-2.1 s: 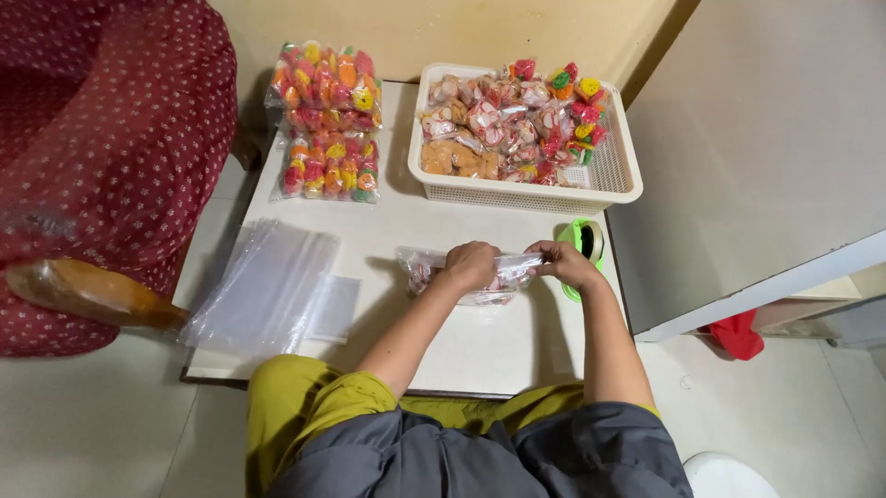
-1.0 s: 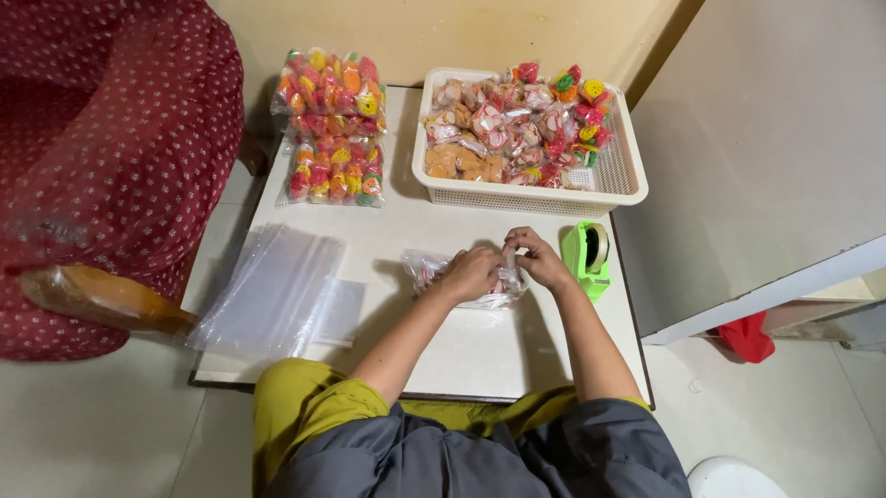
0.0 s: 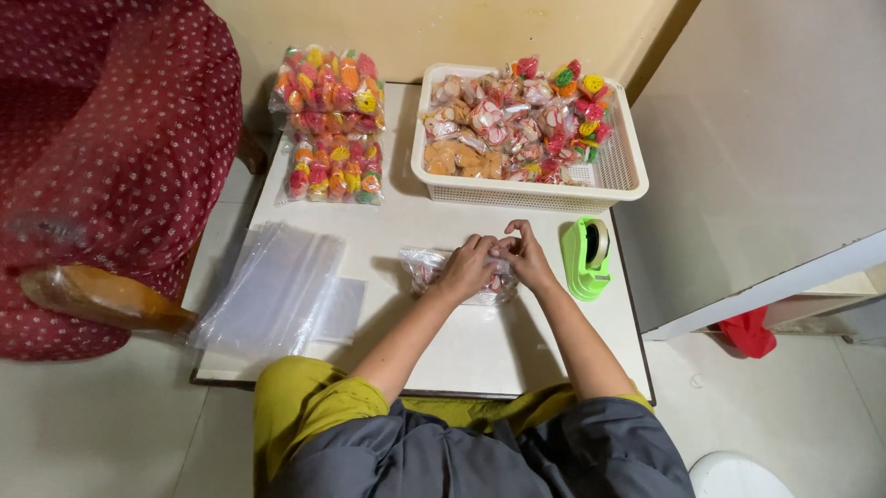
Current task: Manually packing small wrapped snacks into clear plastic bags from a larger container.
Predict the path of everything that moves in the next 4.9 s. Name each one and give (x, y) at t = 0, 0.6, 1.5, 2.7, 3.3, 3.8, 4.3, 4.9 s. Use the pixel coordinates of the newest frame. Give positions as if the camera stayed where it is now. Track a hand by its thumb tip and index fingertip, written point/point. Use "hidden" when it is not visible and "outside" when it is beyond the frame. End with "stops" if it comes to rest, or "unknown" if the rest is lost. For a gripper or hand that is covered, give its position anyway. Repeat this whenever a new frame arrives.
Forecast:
left hand: (495, 268)/(495, 246) (489, 269)/(487, 251) (441, 269)/(444, 256) (456, 279)/(454, 268) (450, 267)/(462, 262) (450, 264)/(461, 261) (452, 262)/(455, 261) (450, 264)/(452, 254)
right hand: (493, 251)/(507, 231) (498, 275)/(496, 244) (496, 273)/(493, 259) (494, 275)/(490, 262) (495, 277)/(492, 262) (493, 269)/(488, 260) (491, 262)/(492, 269) (490, 264)/(492, 272)

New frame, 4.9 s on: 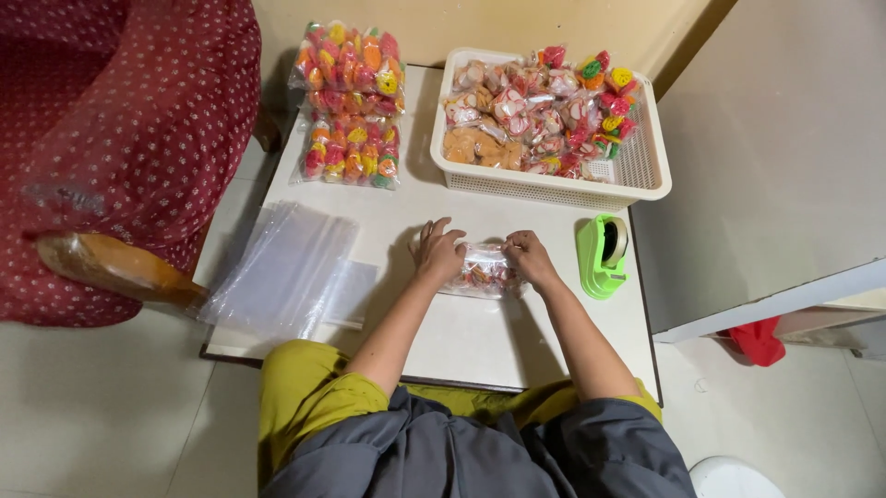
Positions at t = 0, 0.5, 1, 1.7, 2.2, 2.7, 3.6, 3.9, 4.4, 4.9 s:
clear bag of pink-and-white wrapped snacks: (480, 270) (483, 270) (481, 252) (477, 250) (476, 244) stops
left hand: (462, 247)/(464, 238) (463, 248)/(465, 247) (468, 254)/(469, 245) (485, 286)/(495, 251) (485, 270)/(495, 251) (484, 268)/(495, 248) (479, 265)/(498, 267) stops
right hand: (503, 250)/(504, 258) (505, 252)/(500, 247) (500, 253)/(502, 243) (503, 270)/(512, 260) (503, 268)/(504, 246) (514, 272)/(518, 238) (510, 257)/(517, 252) (516, 257)/(517, 247) (646, 251)/(645, 257) (621, 263)/(620, 270)

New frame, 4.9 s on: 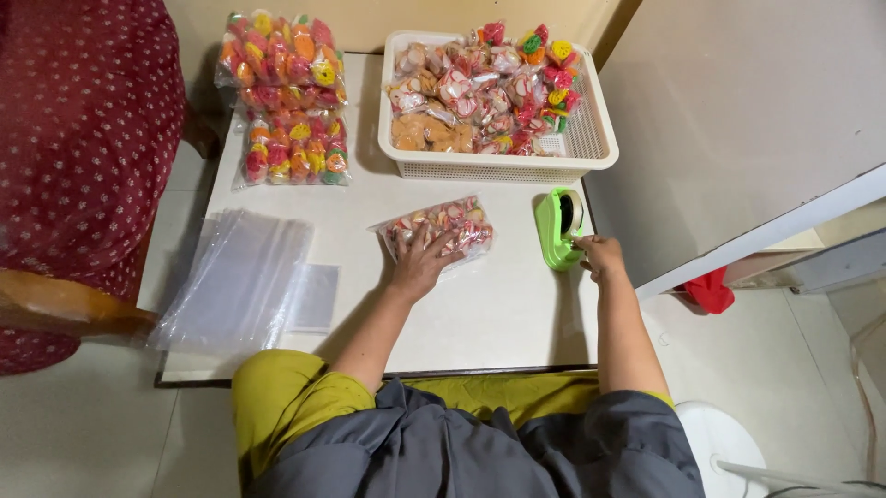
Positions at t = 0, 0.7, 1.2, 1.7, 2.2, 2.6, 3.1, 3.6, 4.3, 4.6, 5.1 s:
left hand: (437, 259)/(460, 255) (437, 258)/(459, 255) (439, 257)/(461, 256) (441, 258)/(458, 256) (441, 260)/(457, 260) (440, 261)/(456, 261) (440, 262)/(459, 262) (442, 260)/(461, 245) (426, 265)/(423, 240) stops
right hand: (579, 238)/(579, 245) (580, 257)/(582, 259) (565, 277)/(564, 273) (493, 258)/(477, 227) (478, 254)/(472, 238) (466, 238)/(467, 232) (478, 241)/(472, 198) (461, 249)/(463, 201) (466, 244)/(470, 202) (590, 204)/(593, 202) (577, 229)/(579, 234)

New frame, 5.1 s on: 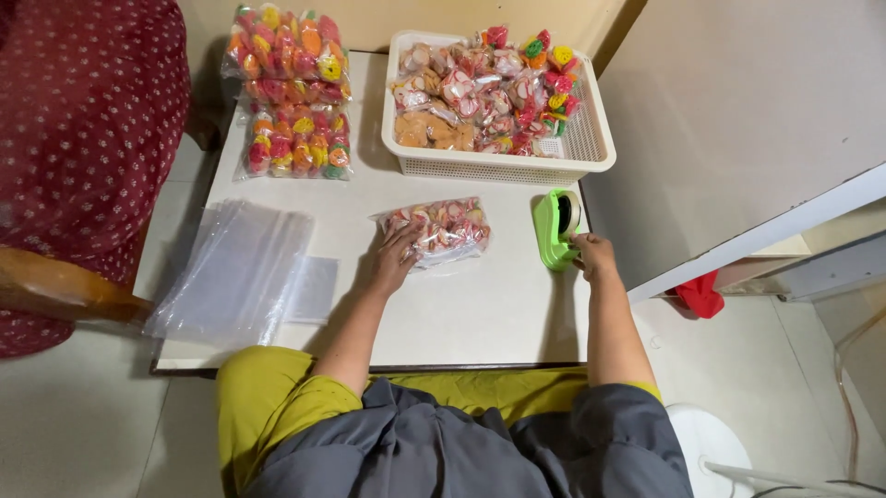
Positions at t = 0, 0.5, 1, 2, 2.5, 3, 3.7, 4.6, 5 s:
clear bag of pink-and-white wrapped snacks: (435, 231) (435, 233) (433, 233) (427, 235) (427, 235) (427, 234) (429, 234) (435, 240) (450, 267)
left hand: (420, 259)/(420, 237) (421, 259)/(421, 238) (418, 260)/(419, 237) (419, 260)/(419, 239) (417, 260)/(415, 241) (416, 257)/(414, 240) (419, 261)/(418, 238) (416, 258)/(394, 232) (408, 227)/(403, 246)
right hand: (571, 233)/(572, 238) (574, 257)/(574, 263) (579, 272)/(579, 271) (435, 260)/(431, 248) (437, 258)/(430, 246) (429, 242)/(430, 238) (431, 248)/(441, 215) (481, 215)/(482, 214) (498, 224)/(504, 250)

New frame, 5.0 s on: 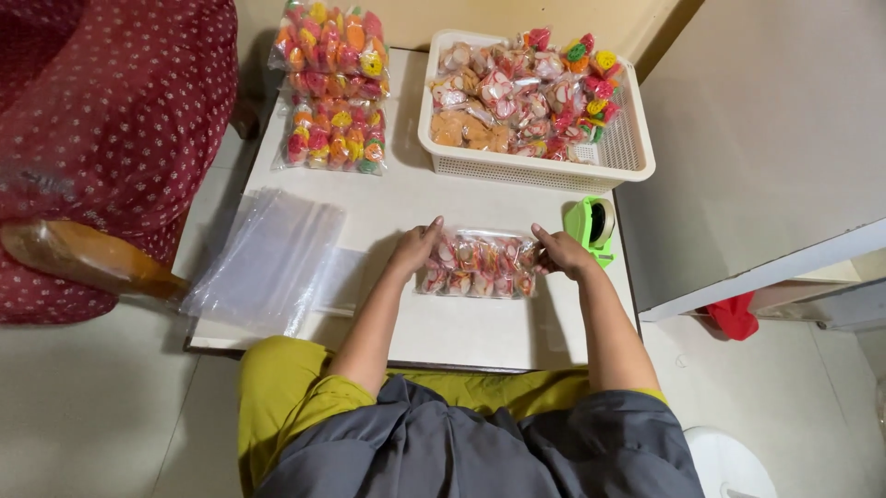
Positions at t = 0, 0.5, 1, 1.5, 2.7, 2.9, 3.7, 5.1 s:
clear bag of pink-and-white wrapped snacks: (479, 264) (477, 247) (469, 237) (471, 238) (469, 246) (464, 250) (293, 135) (275, 125)
left hand: (441, 221)/(435, 240) (452, 240)/(438, 216) (467, 250)/(463, 223) (467, 251)/(464, 226) (437, 255)/(428, 251) (426, 254)/(422, 259) (292, 156)/(292, 148) (316, 213)/(307, 196)
right hand: (532, 225)/(535, 251) (512, 230)/(524, 207) (479, 244)/(489, 218) (479, 245)/(489, 221) (514, 259)/(525, 252) (510, 259)/(521, 253) (382, 173)/(398, 160) (428, 224)/(428, 206)

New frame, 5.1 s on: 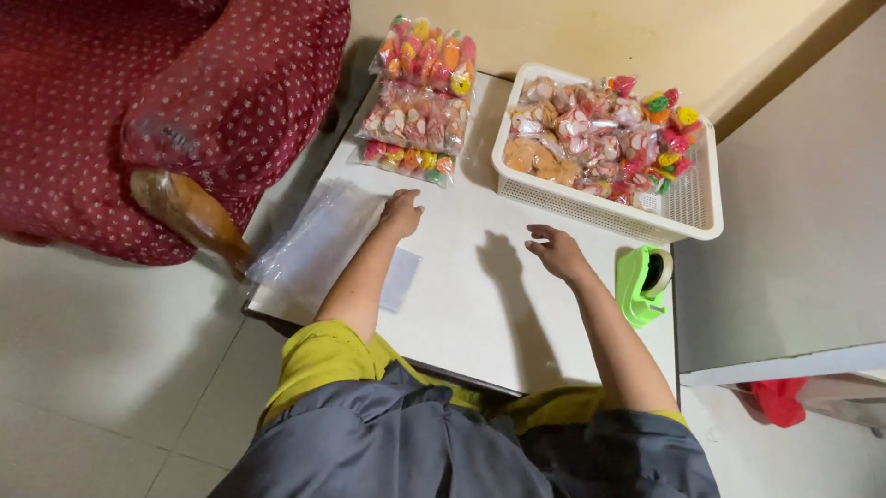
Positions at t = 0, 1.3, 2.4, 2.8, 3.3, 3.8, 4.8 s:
empty clear plastic bag: hidden (401, 230) (447, 271) (483, 276) (518, 282) (545, 288) (547, 275)
left hand: (423, 208)/(419, 192) (411, 233)/(420, 218) (425, 259)/(434, 258) (417, 262)/(422, 257) (474, 288)/(480, 290) (516, 308)/(523, 297) (531, 302)/(536, 268)
right hand: (528, 245)/(531, 229) (514, 254)/(517, 243) (500, 270)/(507, 252) (571, 286)/(566, 267) (624, 268)/(618, 268) (559, 304)/(563, 282) (568, 310)/(573, 280)

